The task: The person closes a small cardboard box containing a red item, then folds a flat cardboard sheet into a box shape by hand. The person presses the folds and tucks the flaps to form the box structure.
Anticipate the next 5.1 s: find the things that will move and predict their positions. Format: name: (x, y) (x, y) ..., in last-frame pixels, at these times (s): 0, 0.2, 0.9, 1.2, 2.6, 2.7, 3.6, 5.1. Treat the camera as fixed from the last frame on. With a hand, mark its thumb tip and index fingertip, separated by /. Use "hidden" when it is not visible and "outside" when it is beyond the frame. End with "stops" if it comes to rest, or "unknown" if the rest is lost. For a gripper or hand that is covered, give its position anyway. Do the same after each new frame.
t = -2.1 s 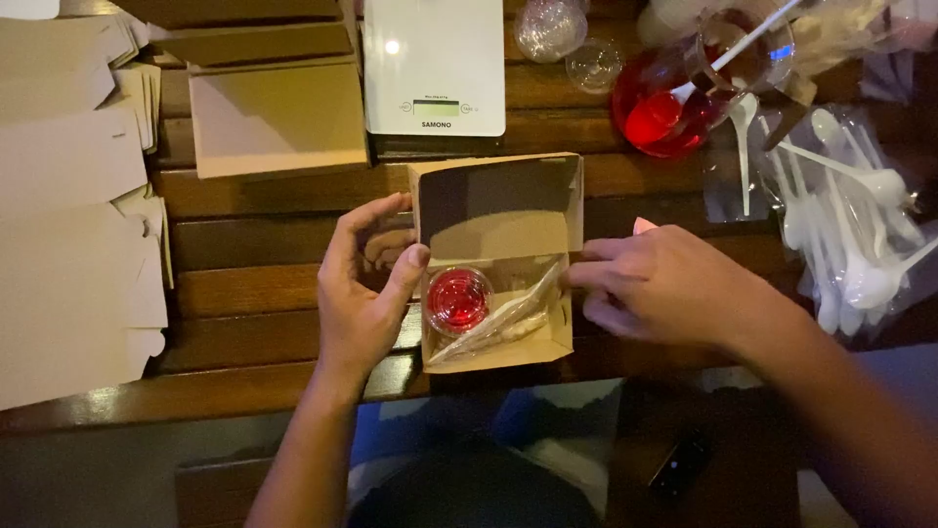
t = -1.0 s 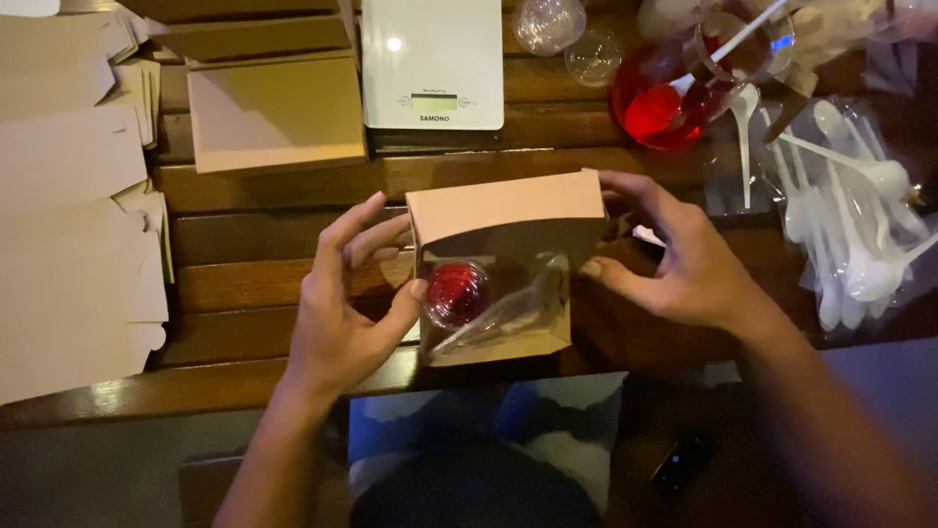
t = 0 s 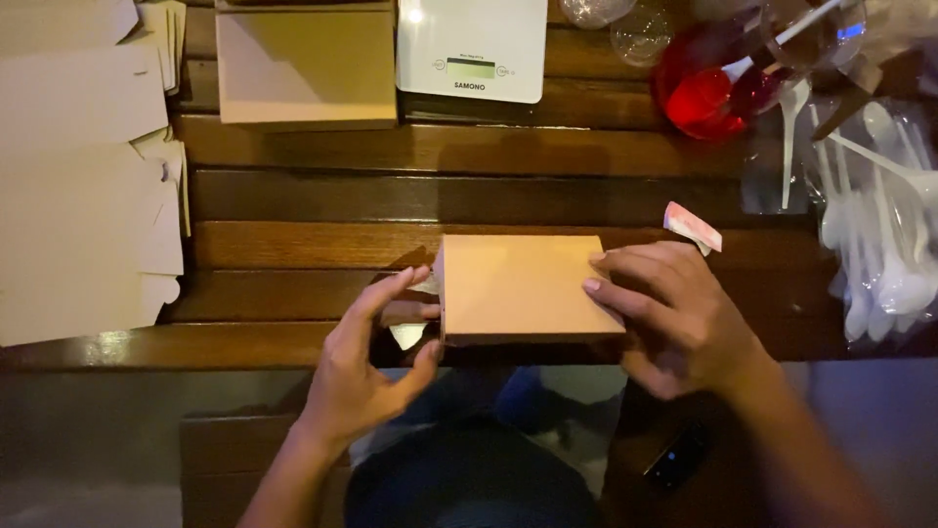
small brown cardboard box with lid: (528, 287) (525, 286) (515, 287) (515, 288) (517, 290) (516, 291) (529, 275) (539, 252)
left hand: (437, 347)/(411, 278) (441, 359)/(400, 281) (447, 349)/(395, 284) (446, 347)/(376, 280) (441, 344)/(344, 265) (443, 343)/(368, 266) (466, 336)/(482, 325) (487, 300)/(468, 249)
right hand: (631, 335)/(592, 288) (600, 385)/(578, 297) (507, 350)/(491, 306) (507, 349)/(486, 314) (498, 357)/(476, 324) (505, 346)/(477, 323) (589, 328)/(627, 290) (584, 281)/(621, 271)

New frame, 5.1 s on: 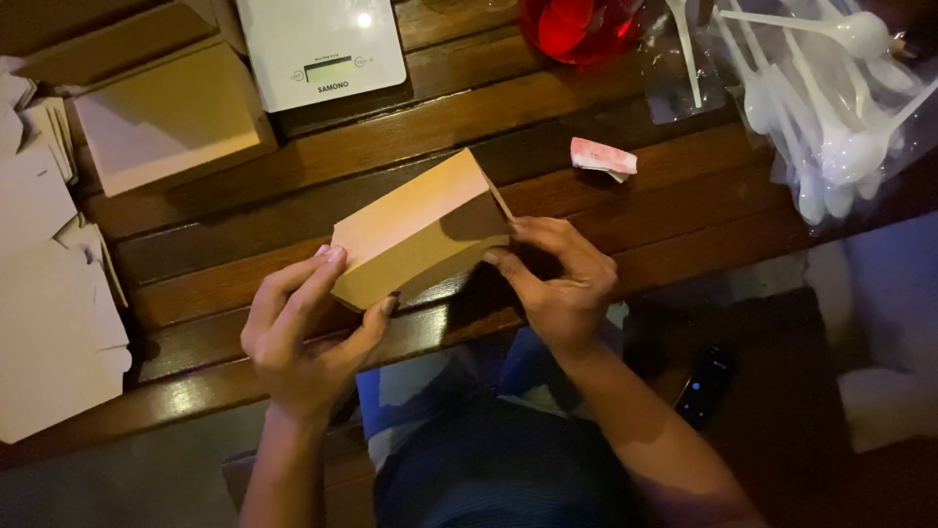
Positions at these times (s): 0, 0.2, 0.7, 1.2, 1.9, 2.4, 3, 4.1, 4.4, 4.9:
small brown cardboard box with lid: (422, 232) (420, 232) (422, 234) (436, 244) (430, 252) (422, 256) (434, 251) (442, 247) (365, 221) (157, 117)
left hand: (387, 292)/(338, 250) (382, 292)/(334, 249) (393, 304)/(363, 272) (398, 307)/(400, 301) (400, 330)/(390, 306) (407, 291)/(376, 234) (422, 262)/(354, 198) (378, 313)/(354, 261) (281, 300)/(258, 241) (151, 210)/outside
right hand: (485, 246)/(510, 227) (485, 247)/(504, 237) (504, 243)/(515, 233) (516, 294)/(522, 225) (508, 275)/(518, 225) (488, 266)/(512, 181) (471, 249)/(482, 176) (520, 282)/(528, 240) (441, 259)/(446, 218) (224, 156)/(242, 104)

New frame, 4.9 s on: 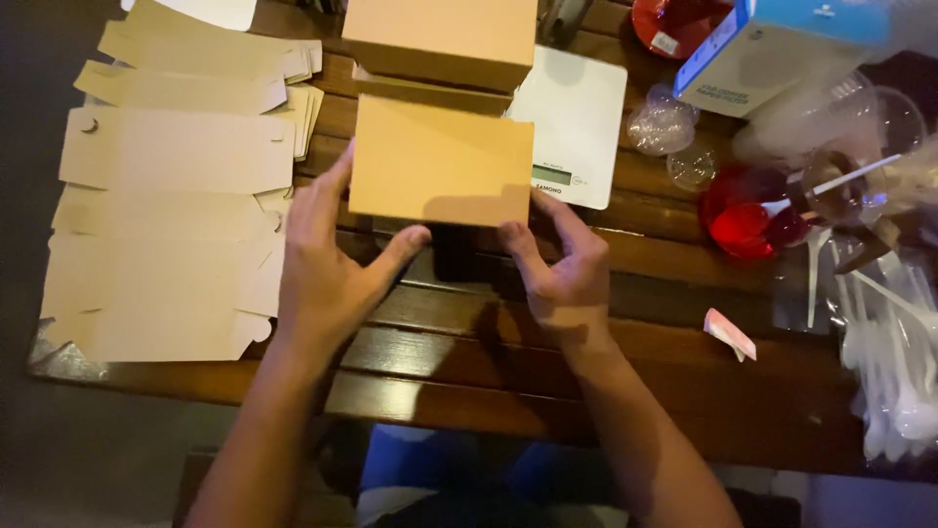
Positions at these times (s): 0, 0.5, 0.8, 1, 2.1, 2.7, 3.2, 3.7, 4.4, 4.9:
small brown cardboard box with lid: (441, 161) (425, 143) stops
flat die-cut cardboard sheet: (170, 210) (170, 210) (170, 210) (170, 210) (170, 205) (165, 207) outside (198, 247) (537, 325) (542, 329)
left hand: (422, 234)/(352, 142) (403, 198)/(338, 122) (399, 196)/(340, 120) (400, 196)/(339, 119) (303, 263)/(233, 203) (206, 234)/(203, 234) outside (108, 398)/(174, 391) (417, 282)/(421, 228) (547, 409)/(532, 333)
right hand: (507, 223)/(522, 186) (486, 197)/(509, 164) (486, 198)/(507, 164) (486, 196)/(503, 164) (653, 228)/(654, 219) (658, 232)/(661, 225) (657, 231)/(659, 224) (687, 260)/(663, 211) (675, 293)/(665, 254) (707, 278)/(714, 251)

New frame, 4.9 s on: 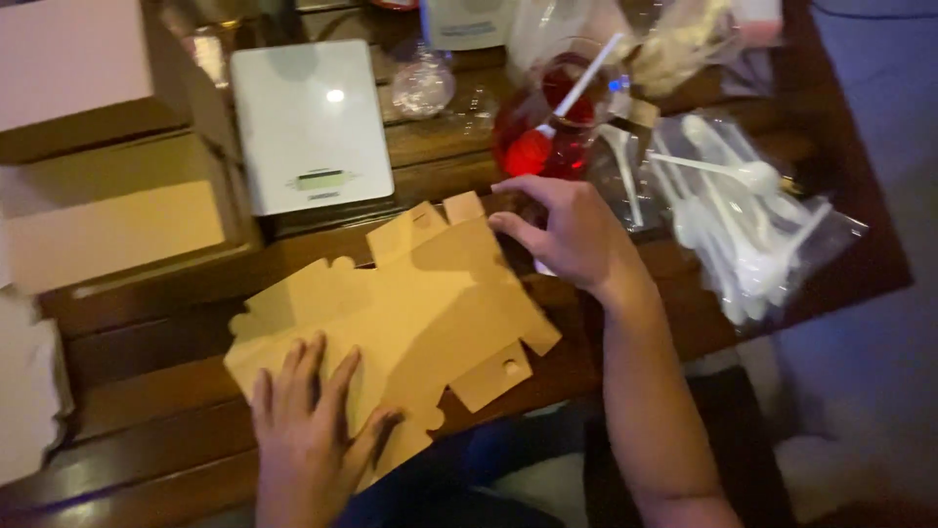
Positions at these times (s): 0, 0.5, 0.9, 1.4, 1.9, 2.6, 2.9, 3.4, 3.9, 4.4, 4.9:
flat die-cut cardboard sheet: (396, 331) (397, 345) (386, 352) (378, 353) (374, 358) (351, 364) (336, 361) (326, 362) (321, 362) (338, 362) (340, 357)
folded pink and white tissue: (544, 267) (543, 247) (461, 203) (462, 195) stops
left hand: (398, 419)/(354, 351) (376, 426)/(352, 345) (383, 422)/(353, 341) (438, 386)/(406, 307) (381, 376)/(347, 308) (346, 391)/(283, 322) (349, 392)/(272, 328) (348, 393)/(270, 335) (340, 394)/(268, 334) (349, 392)/(286, 327) (351, 390)/(288, 318)
right hand: (491, 229)/(493, 198) (554, 264)/(550, 245) (463, 238)/(465, 225) (429, 372)/(428, 287) (444, 363)/(448, 271) (367, 374)/(335, 318) (340, 358)/(305, 314) (274, 350)/(262, 328) (287, 343)/(275, 312) (292, 326)/(268, 291) (316, 357)/(297, 302)

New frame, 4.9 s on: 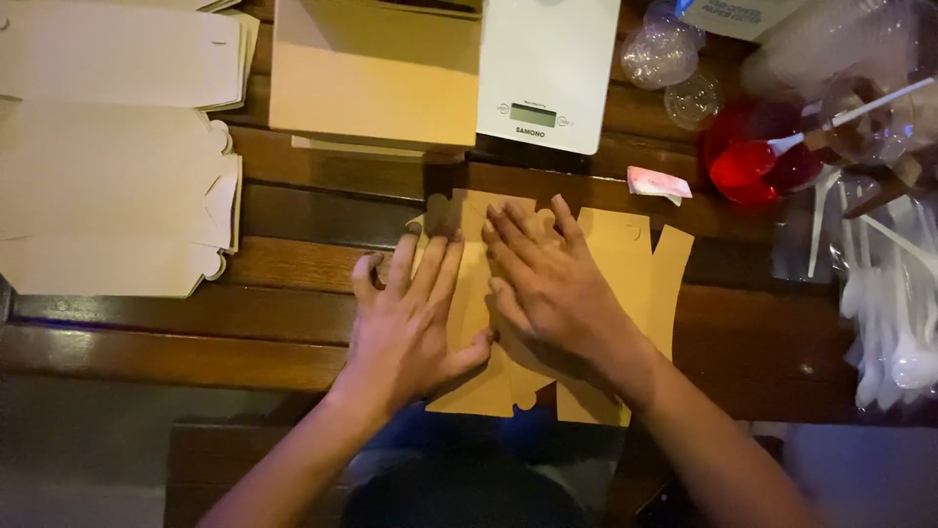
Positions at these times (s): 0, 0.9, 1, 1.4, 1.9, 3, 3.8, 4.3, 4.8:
left hand: (490, 334)/(453, 242) (505, 346)/(474, 241) (507, 347)/(474, 242) (506, 345)/(476, 243) (588, 366)/(578, 272) (501, 332)/(489, 258) (522, 335)/(512, 251) (556, 365)/(530, 255) (550, 357)/(528, 255)
right hand: (482, 292)/(474, 231) (535, 345)/(523, 280) (559, 327)/(553, 261) (592, 332)/(594, 260) (596, 335)/(605, 256) (569, 375)/(570, 295) (518, 341)/(510, 267) (558, 347)/(549, 284) (586, 332)/(590, 255)

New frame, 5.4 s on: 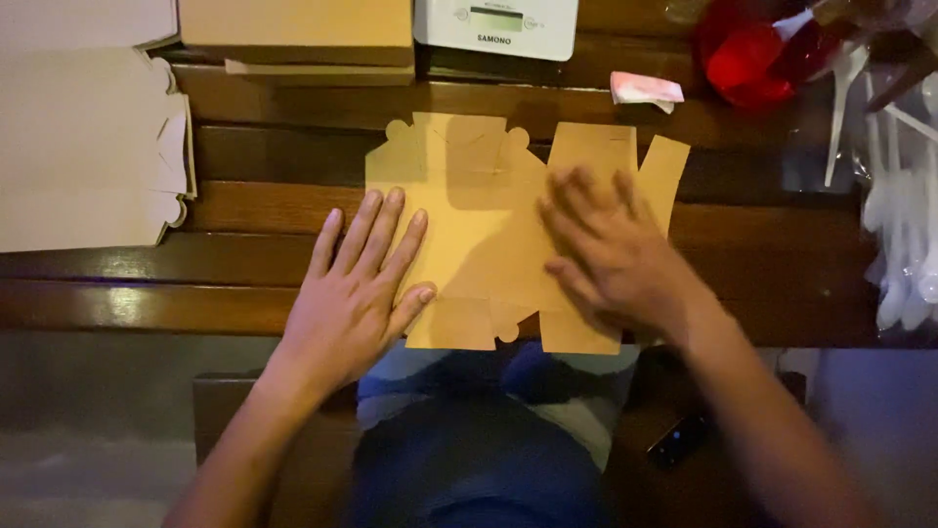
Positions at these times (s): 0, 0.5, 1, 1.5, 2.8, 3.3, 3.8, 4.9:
flat die-cut cardboard sheet: (516, 235) (515, 233) (512, 236) (519, 251) (554, 248) (539, 247) stops
left hand: (431, 288)/(423, 211) (435, 295)/(420, 212) (440, 304)/(421, 211) (477, 346)/(511, 316) (461, 299)/(427, 226) (499, 238)/(496, 177) (525, 174)/(544, 122) (492, 137)/(531, 102)
right hand: (542, 265)/(531, 189) (475, 320)/(455, 236) (621, 323)/(636, 240) (628, 344)/(630, 333) (601, 101)/(586, 59) (567, 133)/(559, 90) (582, 121)/(588, 83) (585, 154)/(569, 99)

